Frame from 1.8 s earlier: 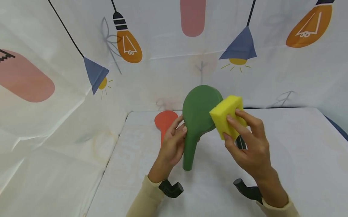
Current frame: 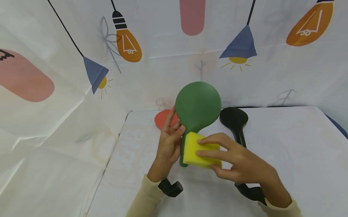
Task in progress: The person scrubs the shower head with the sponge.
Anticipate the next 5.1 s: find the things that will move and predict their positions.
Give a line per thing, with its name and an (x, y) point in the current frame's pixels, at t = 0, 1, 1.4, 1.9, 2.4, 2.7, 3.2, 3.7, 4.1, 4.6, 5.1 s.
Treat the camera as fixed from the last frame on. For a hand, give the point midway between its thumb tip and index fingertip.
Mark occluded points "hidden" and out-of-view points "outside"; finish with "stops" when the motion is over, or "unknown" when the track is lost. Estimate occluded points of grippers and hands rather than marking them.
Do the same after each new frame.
yellow sponge: (201, 150) (221, 116) (204, 129) (193, 150) (202, 177) (214, 140) (216, 120) (205, 125) (203, 129) (199, 141) (198, 164)
left hand: (180, 117) (187, 124) (184, 123) (182, 119) (184, 122) (185, 123) (190, 122) (187, 120) (183, 117) stops
right hand: (207, 161) (221, 127) (204, 141) (195, 163) (206, 184) (221, 153) (218, 130) (207, 136) (206, 141) (201, 153) (202, 177)

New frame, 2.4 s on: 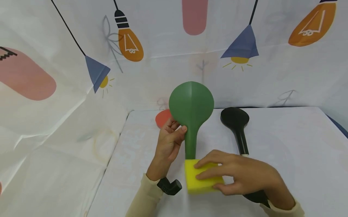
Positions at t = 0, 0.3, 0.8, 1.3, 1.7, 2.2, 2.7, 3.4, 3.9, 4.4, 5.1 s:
green shower head: (191, 120) (194, 121) (196, 126) (191, 120) (192, 120) (193, 121) (192, 124) (196, 129) (198, 124) (197, 130) (193, 130)
yellow sponge: (203, 176) (216, 140) (218, 119) (207, 124) (205, 128) (201, 141) (199, 164) (206, 156) (201, 142) (199, 147) (197, 161)
right hand: (207, 184) (222, 153) (220, 130) (209, 135) (208, 140) (203, 152) (204, 176) (208, 171) (202, 154) (201, 158) (201, 173)

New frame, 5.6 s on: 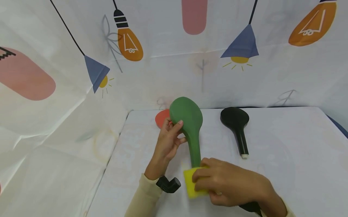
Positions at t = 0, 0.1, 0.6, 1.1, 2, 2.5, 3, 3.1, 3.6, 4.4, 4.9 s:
green shower head: (190, 130) (191, 130) (195, 133) (195, 132) (182, 124) (185, 129) (191, 131) (190, 130) (184, 125) (179, 123) (179, 122)
yellow sponge: (197, 182) (198, 190) (196, 152) (195, 148) (194, 181) (211, 142) (211, 119) (209, 120) (198, 132) (197, 168) (218, 185)
left hand: (180, 120) (180, 121) (186, 126) (187, 127) (169, 116) (172, 117) (178, 119) (177, 118) (175, 116) (165, 117) (164, 116)
right hand: (204, 194) (205, 201) (200, 166) (197, 161) (200, 196) (219, 153) (213, 127) (211, 129) (202, 141) (205, 179) (231, 183)

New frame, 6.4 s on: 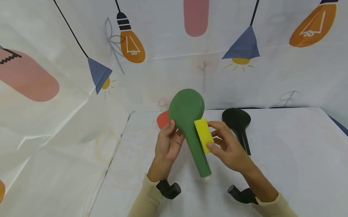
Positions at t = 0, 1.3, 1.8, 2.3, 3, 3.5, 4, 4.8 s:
green shower head: hidden (208, 118) (214, 120) (217, 127) (218, 130) (220, 129) (221, 130) (267, 135)
yellow sponge: (204, 136) (249, 171) (248, 165) (248, 166) (252, 167) (254, 166) (253, 138) (260, 121)
left hand: (176, 119) (177, 116) (186, 116) (192, 120) (194, 122) (194, 123) (195, 123) (213, 125)
right hand: (207, 136) (254, 171) (254, 166) (254, 167) (257, 169) (260, 167) (257, 142) (264, 121)

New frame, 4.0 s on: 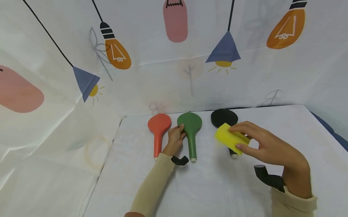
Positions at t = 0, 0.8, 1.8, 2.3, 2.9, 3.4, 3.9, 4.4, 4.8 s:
green shower head: (190, 133) (189, 153) stops
yellow sponge: (232, 138) (242, 120) (247, 121) (245, 122) (237, 117) (224, 115) (220, 116) (217, 117) (203, 120)
black shower head: (225, 121) (225, 121) (231, 130) (227, 131) (206, 131) (192, 138) (192, 142) (189, 142) (181, 136)
left hand: (184, 125) (199, 127) (233, 131) (226, 134) (203, 135) (187, 142) (185, 147) (183, 147) (179, 141)
right hand: (236, 141) (245, 121) (250, 120) (247, 123) (240, 119) (227, 119) (221, 120) (216, 122) (202, 127)

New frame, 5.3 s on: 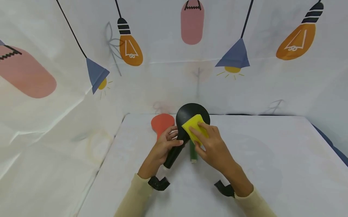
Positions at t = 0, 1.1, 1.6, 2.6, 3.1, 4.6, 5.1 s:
yellow sponge: (196, 130) (213, 131) (233, 117) (202, 129) (191, 142) (227, 119) (216, 123)
black shower head: (184, 130) (187, 130) (203, 143) (190, 140) (192, 126) (203, 145) (201, 144)
left hand: (183, 135) (182, 135) (194, 148) (188, 145) (185, 143) (198, 152) (197, 150)
right hand: (195, 137) (217, 137) (236, 120) (202, 138) (192, 153) (227, 123) (216, 129)

